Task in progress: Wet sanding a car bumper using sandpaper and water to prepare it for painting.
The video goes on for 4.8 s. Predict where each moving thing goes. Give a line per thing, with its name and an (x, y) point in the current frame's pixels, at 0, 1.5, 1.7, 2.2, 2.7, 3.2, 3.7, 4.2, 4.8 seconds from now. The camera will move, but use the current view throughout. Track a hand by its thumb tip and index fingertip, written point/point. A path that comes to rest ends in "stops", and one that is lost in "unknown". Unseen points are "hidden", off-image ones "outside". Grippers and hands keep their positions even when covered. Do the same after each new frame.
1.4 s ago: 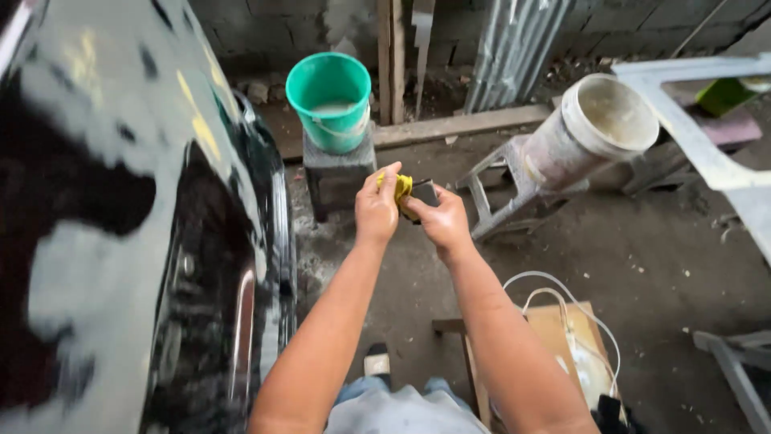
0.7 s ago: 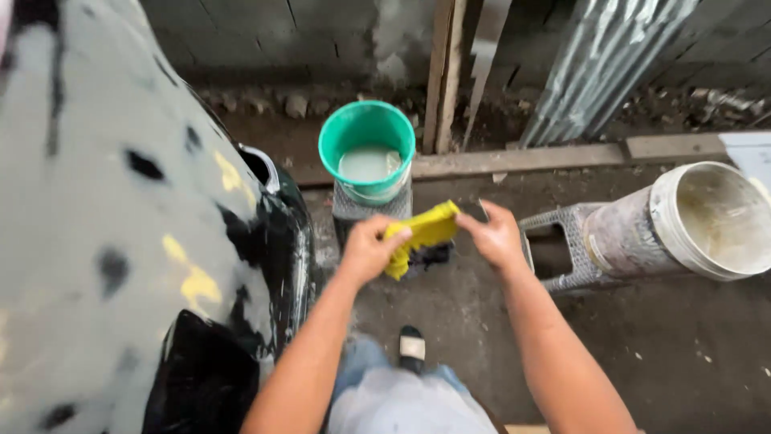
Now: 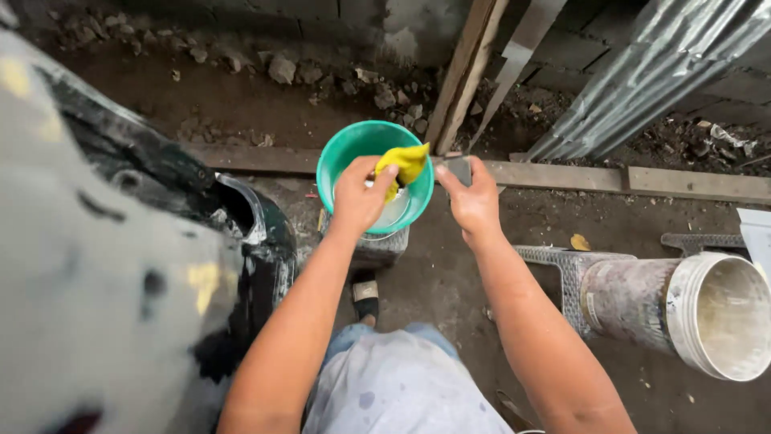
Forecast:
yellow and grey cloth: (404, 164) (336, 189) (328, 195) (398, 206) (398, 183) (404, 178) (387, 195) (393, 145) (316, 229)
dark grey sandpaper block: (457, 171) (388, 244) (380, 246) (375, 242) (390, 207) (392, 213) (391, 234) (375, 208) (338, 294)
left hand: (394, 168)/(391, 161) (388, 251)/(369, 242) (381, 252)/(364, 240) (377, 244)/(363, 239) (395, 204)/(387, 205) (401, 210)/(390, 212) (399, 233)/(385, 236) (384, 203)/(372, 204) (340, 294)/(333, 293)
right hand: (439, 164)/(449, 155) (346, 222)/(334, 199) (346, 245)/(327, 227) (412, 202)/(398, 202) (391, 174)/(382, 174) (392, 161)/(391, 169) (408, 205)/(406, 200) (396, 101)/(383, 107) (312, 229)/(300, 230)

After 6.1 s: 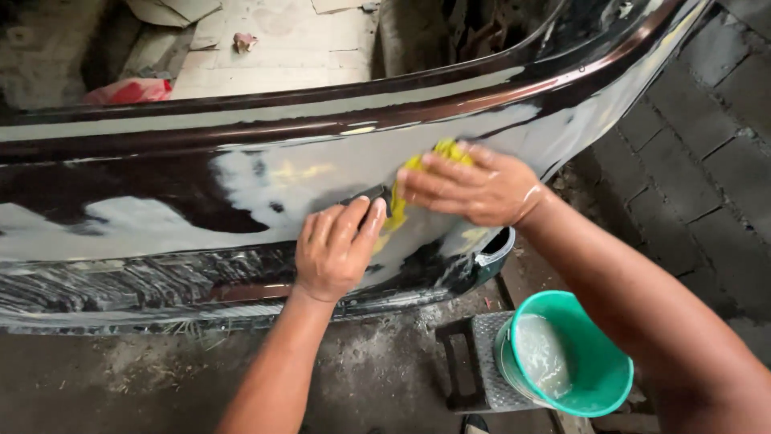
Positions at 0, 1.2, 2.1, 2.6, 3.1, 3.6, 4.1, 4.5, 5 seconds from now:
yellow and grey cloth: (424, 171) (461, 159) (468, 162) (472, 165) (470, 166) (458, 169) (379, 162) (362, 190) (398, 162)
dark grey sandpaper block: (372, 200) (434, 232) (409, 239) (417, 239) (371, 203) (306, 152) (240, 180) (227, 185) (254, 152)
left hand: (373, 217)/(378, 199) (433, 259)/(446, 236) (421, 259)/(428, 237) (427, 262)/(434, 246) (391, 217)/(395, 197) (310, 182)/(310, 158) (249, 195)/(239, 177) (235, 202)/(221, 186) (281, 184)/(275, 158)
right hand: (441, 190)/(399, 186) (449, 179)/(425, 167) (448, 187)/(431, 174) (453, 187)/(437, 178) (447, 192)/(432, 178) (438, 193)/(421, 177) (363, 195)/(339, 169) (369, 224)/(346, 198) (379, 186)/(361, 166)

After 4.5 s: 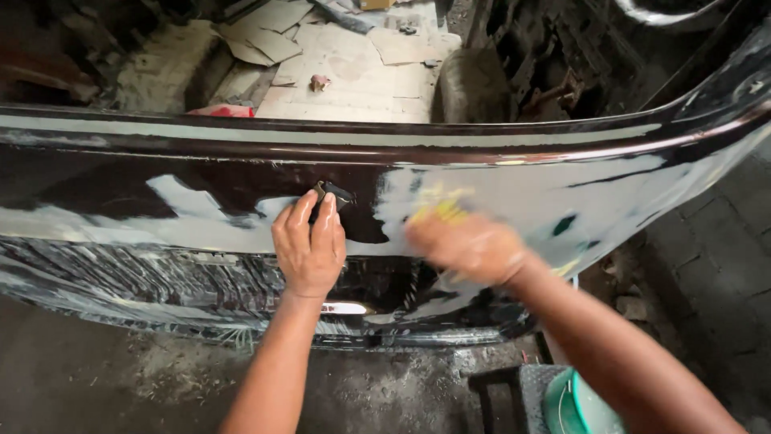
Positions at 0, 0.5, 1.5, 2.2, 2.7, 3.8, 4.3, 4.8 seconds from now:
yellow and grey cloth: (438, 215) (482, 190) (487, 208) (514, 213) (504, 215) (512, 218) (464, 181) (409, 207)
dark grey sandpaper block: (331, 197) (357, 170) (408, 190) (432, 256) (432, 258) (414, 211) (319, 181) (287, 189)
left hand: (333, 213)/(329, 196) (375, 201)/(373, 178) (409, 210)/(416, 191) (430, 274)/(443, 257) (429, 283)/(444, 266) (401, 233)/(410, 217) (326, 205)/(319, 185) (298, 209)/(286, 193)
right hand: (441, 247)/(424, 221) (460, 211)/(448, 191) (469, 231)/(454, 216) (495, 232)/(479, 221) (493, 235)/(476, 220) (494, 237)/(481, 222) (449, 203)/(433, 178) (404, 233)/(377, 220)

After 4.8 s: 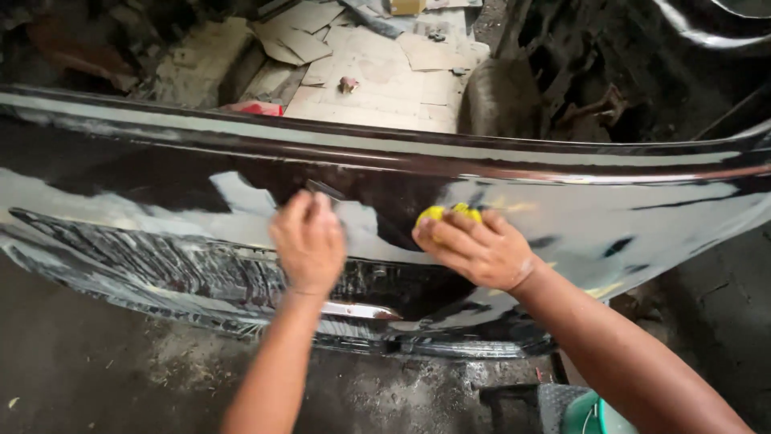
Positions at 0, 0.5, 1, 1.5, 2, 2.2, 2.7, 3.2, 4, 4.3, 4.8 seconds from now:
yellow and grey cloth: (448, 218) (422, 180) (473, 209) (480, 206) (490, 211) (472, 210) (434, 221) (446, 218) (451, 222) (453, 225) (456, 232)
dark grey sandpaper block: (323, 193) (361, 217) (422, 244) (407, 247) (393, 227) (330, 189) (375, 230) (390, 249) (340, 227) (329, 230) (333, 225)
left hand: (332, 214)/(322, 198) (396, 248)/(396, 232) (419, 264)/(422, 253) (401, 265)/(412, 249) (391, 255)/(398, 235) (344, 214)/(338, 193) (377, 246)/(381, 238) (388, 267)/(396, 250) (342, 250)/(341, 236) (325, 242)/(329, 231) (328, 249)/(332, 237)
right hand: (440, 245)/(415, 230) (412, 208)/(387, 187) (454, 228)/(437, 215) (456, 220)/(442, 211) (467, 229)/(454, 218) (447, 227)/(436, 215) (414, 235)/(399, 227) (426, 236)/(411, 229) (431, 239)/(415, 228) (430, 241)/(413, 230) (429, 242)/(420, 237)

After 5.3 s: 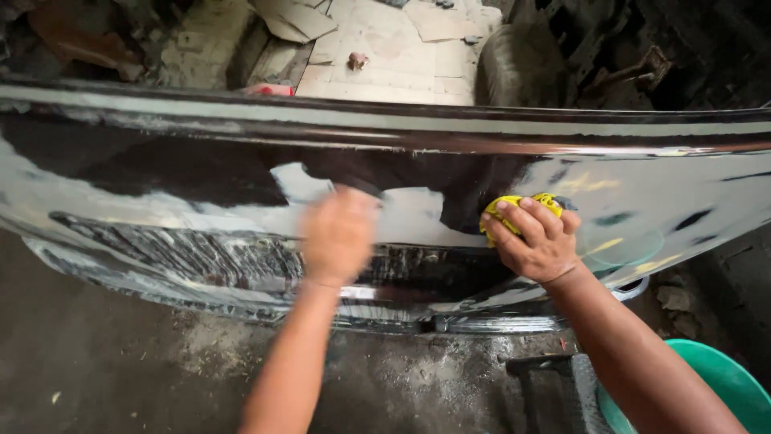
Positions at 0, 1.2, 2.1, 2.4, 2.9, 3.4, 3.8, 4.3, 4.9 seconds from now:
yellow and grey cloth: (520, 211) (514, 211) (435, 179) (480, 169) (491, 179) (495, 178) stops
dark grey sandpaper block: (361, 193) (437, 205) (299, 189) (406, 216) (348, 172) (325, 165) (359, 205) (357, 186) (414, 194)
left hand: (365, 214)/(364, 206) (436, 235)/(440, 215) (315, 206)/(294, 189) (409, 242)/(412, 225) (383, 204)/(379, 184) (367, 201)/(366, 187) (360, 222)/(363, 214) (391, 211)/(389, 194) (421, 217)/(420, 209)
right hand: (498, 227)/(483, 219) (487, 227)/(476, 217) (419, 215)/(400, 198) (462, 190)/(443, 177) (477, 199)/(453, 188) (472, 202)/(455, 195) (477, 198)/(459, 192) stops

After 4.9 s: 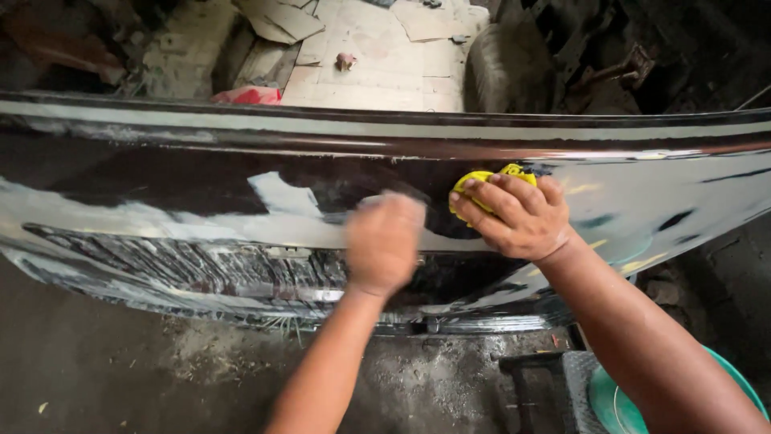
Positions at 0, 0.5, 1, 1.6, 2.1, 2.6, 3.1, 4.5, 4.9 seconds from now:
yellow and grey cloth: (492, 184) (496, 193) (506, 187) (452, 182) (383, 186) (516, 198) stops
dark grey sandpaper block: (407, 197) (398, 227) (441, 239) (396, 230) (312, 226) (328, 213) (342, 178) (341, 176) (304, 179)
left hand: (414, 220)/(413, 211) (404, 254)/(406, 239) (434, 250)/(433, 232) (404, 258)/(406, 238) (323, 233)/(325, 238) (355, 234)/(352, 233) (374, 207)/(374, 210) (355, 193)/(342, 179) (332, 196)/(326, 187)
right hand: (471, 204)/(452, 196) (473, 208)/(456, 202) (484, 204)/(468, 194) (438, 195)/(416, 181) (377, 223)/(346, 201) (484, 222)/(470, 208) (487, 208)/(477, 198) (494, 208)/(478, 199) (495, 209)/(481, 201)

